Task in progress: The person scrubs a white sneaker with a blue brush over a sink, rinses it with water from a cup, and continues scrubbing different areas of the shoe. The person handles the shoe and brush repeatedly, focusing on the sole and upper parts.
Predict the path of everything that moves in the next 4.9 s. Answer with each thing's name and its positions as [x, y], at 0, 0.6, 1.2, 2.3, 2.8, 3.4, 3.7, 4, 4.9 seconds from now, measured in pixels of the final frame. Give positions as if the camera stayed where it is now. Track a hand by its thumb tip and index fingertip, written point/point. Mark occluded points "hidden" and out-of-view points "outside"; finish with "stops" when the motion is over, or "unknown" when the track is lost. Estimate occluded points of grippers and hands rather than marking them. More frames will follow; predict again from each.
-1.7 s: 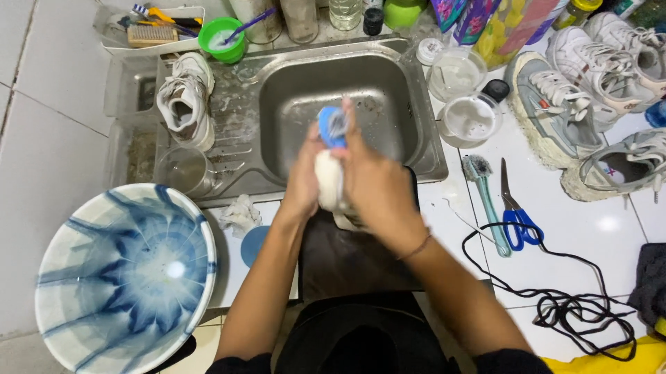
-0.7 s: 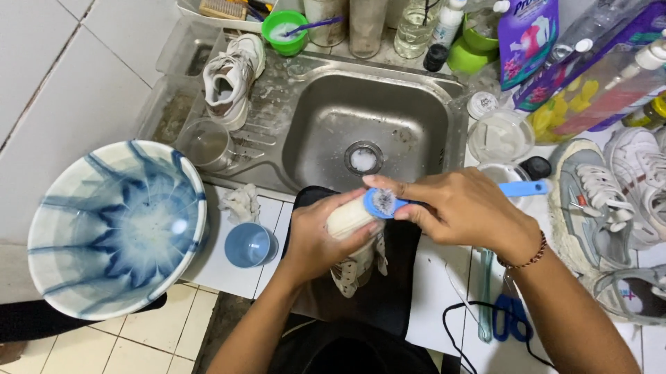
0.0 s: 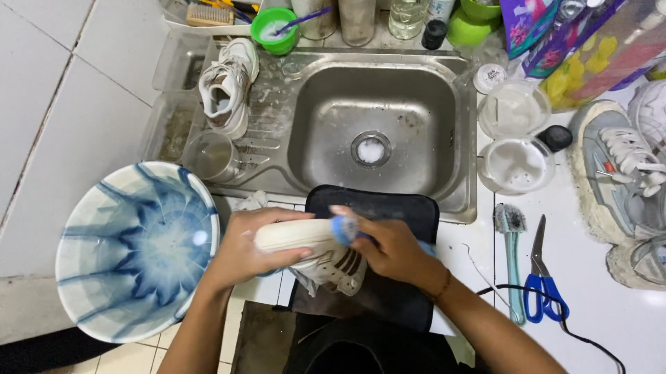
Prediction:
white sneaker with brown stripes: [310, 247] [331, 251] [333, 250] [340, 247] [328, 249] [327, 246] [326, 251] [319, 234] [354, 212]
blue long-handled scrub brush: [383, 238] [401, 249] [390, 275] [381, 280] [420, 226] [415, 217] [361, 226] [428, 209] [415, 219]
left hand: [309, 254]/[307, 219] [323, 256]/[312, 220] [315, 296]/[302, 260] [309, 289]/[299, 253] [295, 276]/[288, 239] [294, 269]/[287, 233] [302, 265]/[296, 229] [277, 242]/[260, 222] [330, 177]/[336, 130]
right hand: [352, 243]/[337, 206] [379, 244]/[369, 215] [355, 266]/[335, 237] [338, 283]/[328, 250] [380, 235]/[367, 217] [378, 233]/[367, 213] [325, 247]/[307, 228] [397, 210]/[433, 231] [364, 233]/[386, 222]

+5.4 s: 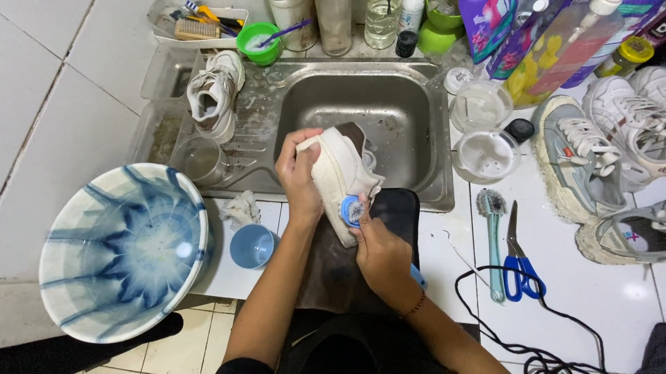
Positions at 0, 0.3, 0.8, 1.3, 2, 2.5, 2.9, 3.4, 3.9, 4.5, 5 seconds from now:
white sneaker with brown stripes: [338, 179] [340, 180] [337, 184] [345, 173] [341, 168] [351, 184] [339, 193] [358, 212] [371, 214] [375, 218] [358, 220]
blue long-handled scrub brush: [382, 242] [386, 228] [388, 242] [379, 215] [384, 228] [388, 208] [396, 210] [426, 171] [430, 126] [389, 103] [371, 114]
left hand: [315, 145]/[317, 133] [321, 162]/[319, 147] [308, 169]/[314, 159] [306, 163]/[322, 153] [304, 154]/[315, 145] [323, 167]/[331, 159] [313, 174]/[317, 161] [377, 225]/[347, 184] [389, 254]/[340, 155] [381, 249]/[355, 186] [358, 252]/[338, 184]
right hand: [353, 227]/[360, 197] [353, 218]/[358, 201] [355, 228]/[360, 208] [345, 195]/[329, 165] [362, 211]/[334, 182] [357, 190]/[346, 153] [358, 194]/[348, 151] [380, 169]/[361, 138] [352, 173]/[389, 182] [337, 149]/[386, 152] [328, 172]/[370, 173]

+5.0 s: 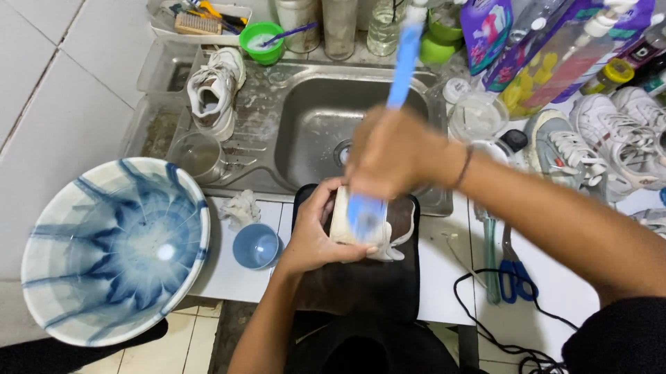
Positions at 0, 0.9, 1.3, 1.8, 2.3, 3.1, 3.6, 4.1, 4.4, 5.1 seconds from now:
white sneaker with brown stripes: [373, 223] [367, 240] [388, 255] [381, 212] [344, 211] [320, 231] [326, 230] [313, 223] [328, 233] [314, 224]
blue long-handled scrub brush: [391, 119] [363, 159] [379, 160] [393, 126] [371, 148] [386, 210] [393, 200] [394, 222] [402, 196] [389, 235]
left hand: [373, 255]/[353, 188] [333, 252]/[341, 201] [364, 269]/[309, 205] [400, 243]/[340, 195] [379, 245]/[300, 171] [319, 243]/[316, 178] [330, 247]/[324, 181] [313, 242]/[300, 176] [342, 244]/[329, 175] [315, 237]/[305, 169]
right hand: [346, 174]/[387, 177] [317, 196]/[350, 195] [333, 170]/[350, 180] [366, 101]/[377, 119] [332, 114]/[347, 144] [333, 193]/[350, 204] [351, 190]/[364, 200] [359, 209]/[370, 220] [335, 194]/[352, 195] [363, 219]/[371, 234]

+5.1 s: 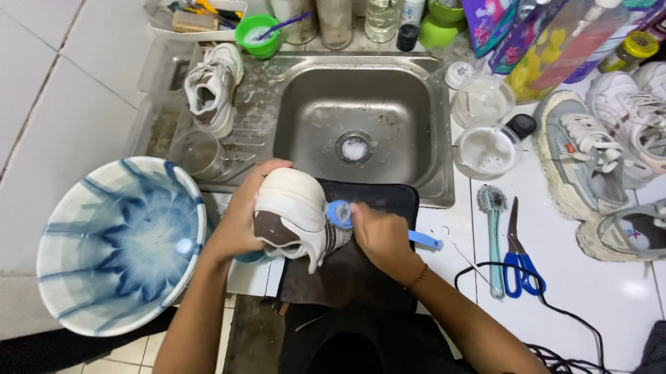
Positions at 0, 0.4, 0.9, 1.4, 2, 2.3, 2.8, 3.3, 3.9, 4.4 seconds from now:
white sneaker with brown stripes: [296, 218] [282, 223] [281, 218] [273, 221] [299, 186] [309, 175] [301, 127] [302, 146] [316, 149] [296, 139]
blue long-handled scrub brush: [383, 228] [360, 221] [409, 248] stops
light blue plastic cup: [250, 255] [250, 255] [250, 255] [250, 255] [250, 255] [245, 245] [269, 228] [137, 228] [130, 91] [139, 222]
left hand: [297, 232]/[286, 163] [281, 236]/[272, 168] [270, 225]/[248, 163] [262, 231]/[244, 167] [288, 166]/[260, 129] [299, 139]/[267, 122] [295, 115]/[253, 88] [291, 133]/[254, 127] [328, 137]/[279, 102] [305, 143]/[256, 109]
right hand: [352, 211]/[362, 226] [324, 216]/[333, 218] [372, 232]/[385, 230] [372, 236]/[379, 215] [261, 284]/[281, 226] [238, 271]/[264, 217] [294, 259]/[295, 172] [150, 215]/[131, 222] [190, 141]/[144, 57] [181, 223]/[125, 225]

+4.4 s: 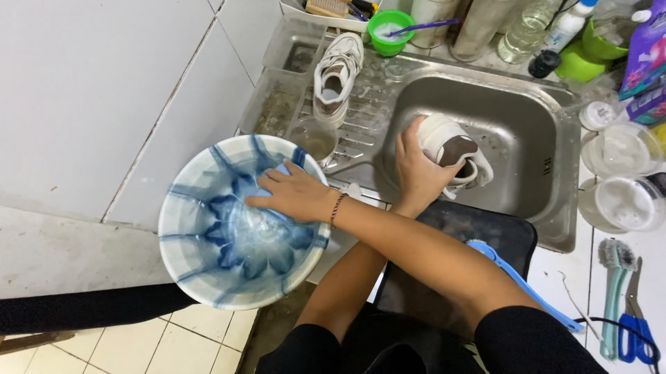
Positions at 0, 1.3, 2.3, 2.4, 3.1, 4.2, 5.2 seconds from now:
white sneaker with brown stripes: [454, 154] [509, 154] [467, 132] [465, 130] [472, 130] [478, 106] [443, 164]
light blue plastic cup: [273, 203] [641, 79] outside outside outside outside [552, 187]
left hand: [461, 160]/[419, 115] [511, 151]/[513, 106] [422, 91]/[423, 78] [421, 105]/[419, 89] [428, 111]/[435, 98] [445, 147]/[471, 141] [412, 134]/[416, 124]
right hand: [292, 207]/[250, 200] [588, 126]/[608, 31] [646, 161]/[645, 88] [650, 155]/[661, 67] outside [605, 166]/[631, 68] [532, 257]/[505, 252]

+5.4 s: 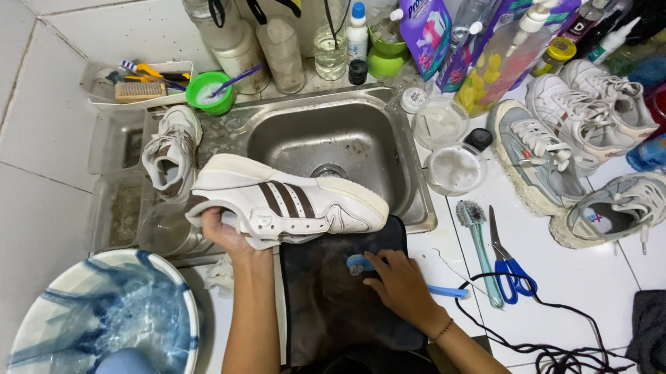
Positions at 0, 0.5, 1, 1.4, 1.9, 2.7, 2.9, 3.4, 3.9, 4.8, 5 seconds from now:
white sneaker with brown stripes: [286, 203] [275, 205] [281, 205] [271, 205] [267, 205] [267, 167] [278, 176] [283, 182] [286, 178] [278, 174] [275, 173]
blue long-handled scrub brush: [407, 280] [444, 251] [445, 238] [446, 246] [437, 251] [395, 262] [429, 228] [435, 246] [441, 247] [433, 231] [420, 249]
left hand: [244, 193]/[247, 181] [228, 222]/[233, 209] [224, 224]/[229, 210] [216, 224]/[220, 209] [197, 179]/[203, 164] [314, 229]/[262, 204] [304, 231]/[263, 203] [311, 239]/[271, 207] [312, 238]/[268, 204] [304, 240]/[261, 202] [306, 236]/[262, 201]
right hand: [365, 280]/[366, 254] [415, 226]/[405, 216] [400, 214]/[395, 203] [399, 226]/[393, 218] [420, 234]/[411, 223] [348, 275]/[357, 216] [362, 241]/[359, 184] [355, 276]/[341, 239] [354, 283]/[342, 242] [366, 249]/[355, 206] [345, 271]/[341, 222]

